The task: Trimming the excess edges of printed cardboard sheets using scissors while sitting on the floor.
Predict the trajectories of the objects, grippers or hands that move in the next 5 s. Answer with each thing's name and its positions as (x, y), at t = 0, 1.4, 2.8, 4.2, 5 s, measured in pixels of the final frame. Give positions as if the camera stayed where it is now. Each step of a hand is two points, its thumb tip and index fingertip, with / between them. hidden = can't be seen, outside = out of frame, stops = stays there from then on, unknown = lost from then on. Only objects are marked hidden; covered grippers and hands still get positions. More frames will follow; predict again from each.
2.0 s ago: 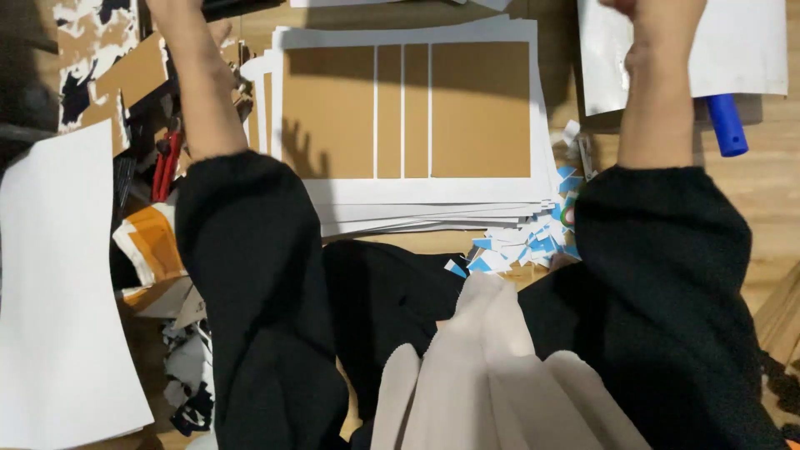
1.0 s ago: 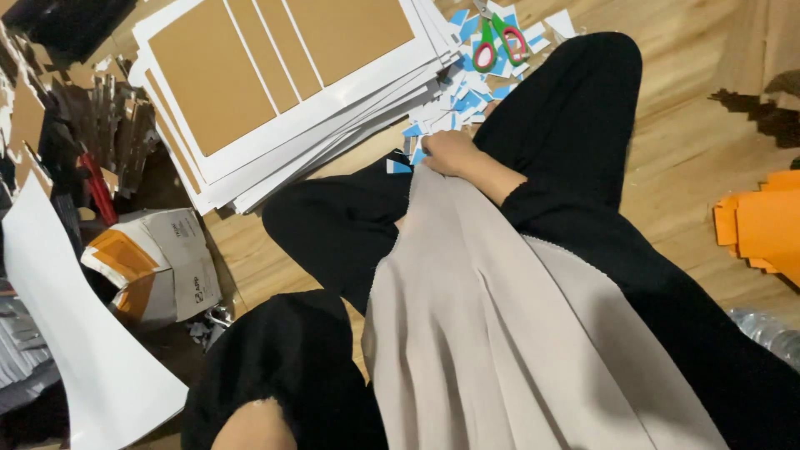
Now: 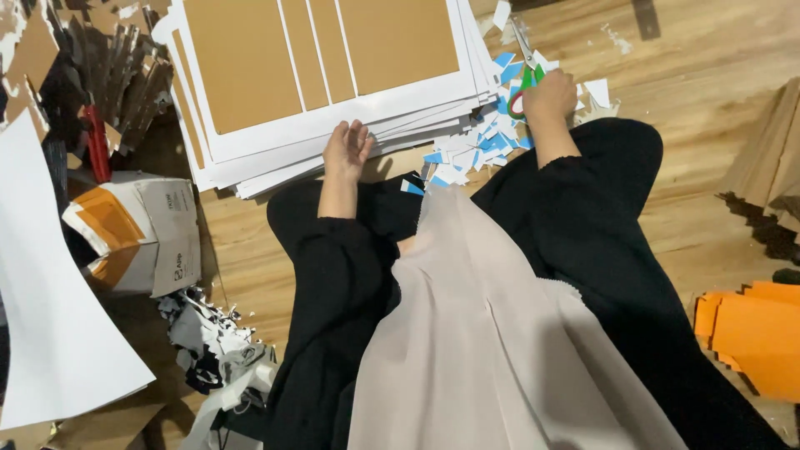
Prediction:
green-handled scissors: (530, 69) (468, 88) (448, 149) (447, 143) (442, 139)
white sheet with brown cardboard panels: (320, 40) (307, 127) (313, 125) stops
left hand: (342, 124)/(345, 123) (381, 177)/(398, 188) (428, 114)/(436, 122) (418, 148)/(436, 150) (417, 149)/(436, 150)
right hand: (531, 90)/(547, 82) (454, 117)/(463, 127) (449, 170)/(467, 194) (452, 160)/(467, 186) (447, 156)/(461, 182)

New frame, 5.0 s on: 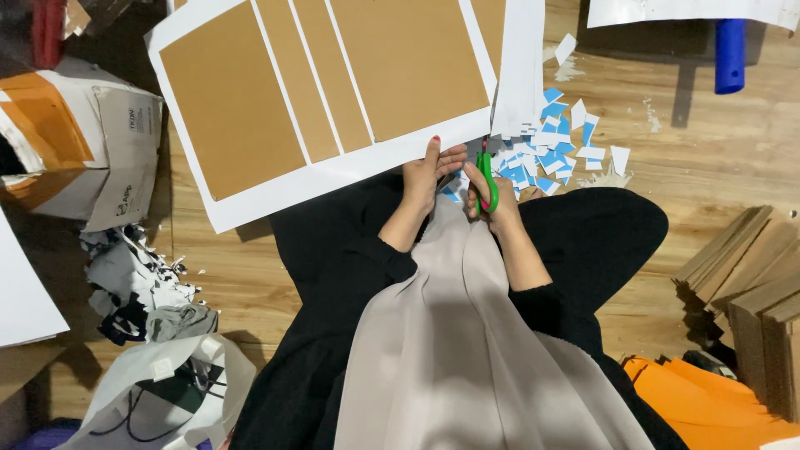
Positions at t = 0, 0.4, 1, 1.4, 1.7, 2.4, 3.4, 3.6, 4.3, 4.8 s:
green-handled scissors: (485, 155) (486, 149) (486, 146) (485, 145) (485, 147) (495, 154) (491, 159) (508, 149) (513, 145) (494, 170)
white sheet with brown cardboard panels: (324, 74) (323, 74) (324, 75) (323, 75) (324, 75) (346, 83) (360, 91) (353, 91) (328, 81) (324, 81)
left hand: (433, 139)/(450, 146) (433, 141)/(451, 148) (435, 141)/(454, 151) (437, 138)/(454, 149) (439, 138)/(458, 150) (408, 166)/(436, 194) (421, 171)/(446, 202) (413, 170)/(438, 194) (477, 120)/(475, 134) (470, 114)/(478, 124)
right hand: (468, 163)/(471, 195) (466, 160)/(469, 190) (466, 158)/(469, 185) (466, 158)/(469, 185) (465, 157)/(466, 185) (476, 153)/(470, 176) (476, 158)/(470, 174) (489, 154)/(478, 170) (484, 157)/(480, 178) (475, 187)/(480, 213)

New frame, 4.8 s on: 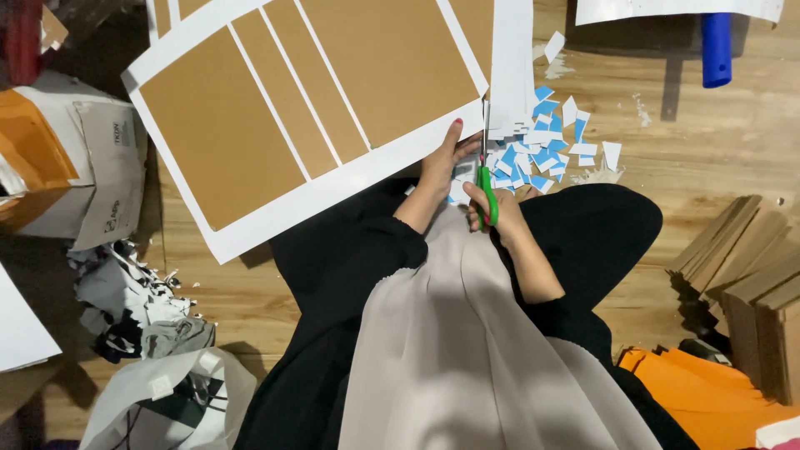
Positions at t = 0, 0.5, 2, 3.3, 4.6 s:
green-handled scissors: (484, 166) (484, 156) (480, 155) (487, 157) (488, 139)
white sheet with brown cardboard panels: (308, 86) (304, 88) (331, 88) (350, 99) (292, 75)
left hand: (457, 111)/(465, 121) (455, 125)/(462, 131) (479, 129)/(466, 136) (494, 128)/(479, 149) (246, 173)/(215, 156)
right hand: (466, 184)/(473, 210) (466, 176)/(472, 200) (460, 166)/(460, 183) (483, 161)/(476, 177) (450, 159)/(452, 157)

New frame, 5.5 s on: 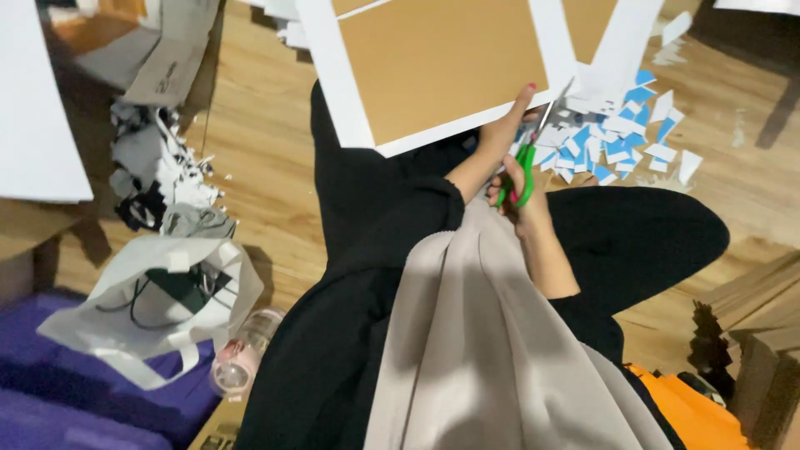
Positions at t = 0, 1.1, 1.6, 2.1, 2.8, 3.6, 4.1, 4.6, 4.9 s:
white sheet with brown cardboard panels: (412, 31) outside outside outside outside outside outside outside outside
left hand: (531, 87)/(527, 85) (531, 81)/(524, 98) (492, 96)/(501, 110) (323, 84)/(328, 98) (369, 118)/(341, 101) (370, 132)/(342, 114) (368, 138)/(339, 124) (367, 144)/(336, 128) (370, 152)/(338, 137)
right hand: (511, 154)/(501, 171) (509, 158)/(507, 185) (507, 155)/(507, 183) (508, 160)/(511, 188) (512, 150)/(509, 180) (516, 148)/(514, 182) (520, 152)/(512, 187) stops

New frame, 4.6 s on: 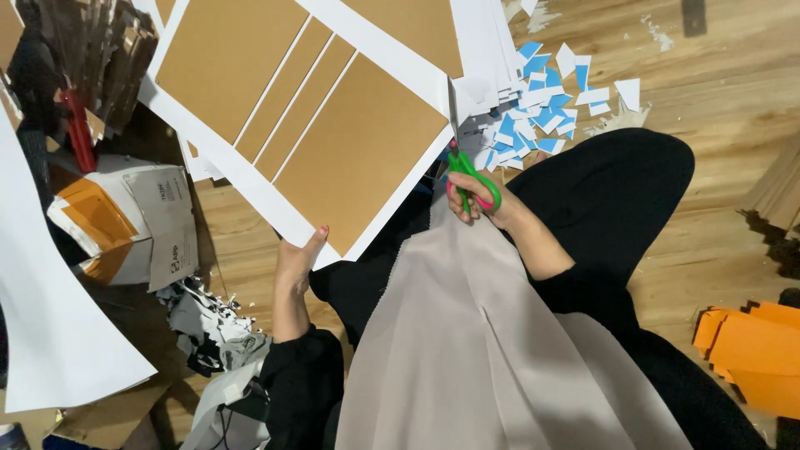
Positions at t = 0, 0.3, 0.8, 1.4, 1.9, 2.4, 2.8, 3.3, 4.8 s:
green-handled scissors: (455, 151) (458, 149) (467, 149) (474, 147) (480, 146) (479, 145) (479, 144) (572, 104) (512, 94)
white sheet with brown cardboard panels: (298, 103) (300, 105) (308, 113) (316, 126) (320, 128) (319, 130) (320, 130) (313, 94) (312, 112)
left hand: (330, 228)/(309, 224) (335, 232)/(314, 230) (348, 236)/(324, 240) (367, 245)/(343, 247) (377, 246)/(354, 246) (379, 246)/(359, 245) (380, 246)/(360, 245) (308, 256)/(293, 244) (449, 214)/(451, 193)
right hand: (451, 173)/(460, 202) (454, 170)/(460, 203) (469, 162)/(466, 200) (455, 169)/(466, 194) (462, 159)/(467, 192) (460, 159)/(465, 191) (461, 158)/(465, 192) (552, 108)/(521, 140) (471, 119)/(485, 127)

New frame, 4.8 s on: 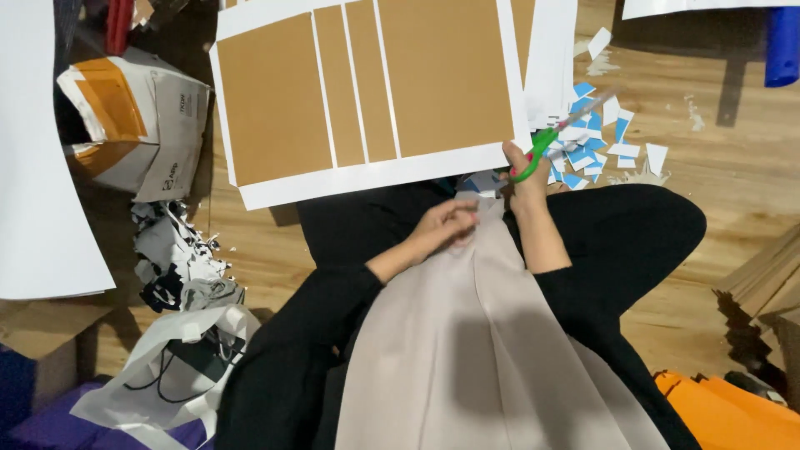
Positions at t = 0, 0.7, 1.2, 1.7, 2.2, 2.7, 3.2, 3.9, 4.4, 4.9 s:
green-handled scissors: (552, 132) (514, 171) (510, 191) (512, 175) (513, 174) (514, 171) (515, 170) (516, 169) (514, 169) (513, 161)
left hand: (470, 220)/(473, 202) (493, 116)/(497, 127) (486, 146)/(484, 150) (490, 134)/(484, 135) (489, 137)/(489, 142) (489, 140)/(491, 146) (489, 143)/(492, 148) (490, 141)/(495, 152) (481, 140)/(489, 150) (405, 169)/(409, 170)
right hand: (509, 142)/(517, 154) (495, 183)/(489, 210) (491, 202)/(489, 230) (493, 190)/(495, 219) (494, 188)/(496, 219) (497, 186)/(499, 215) (494, 185)/(496, 215) (493, 181)/(495, 208) (492, 175)/(489, 203) (492, 167)/(486, 193)

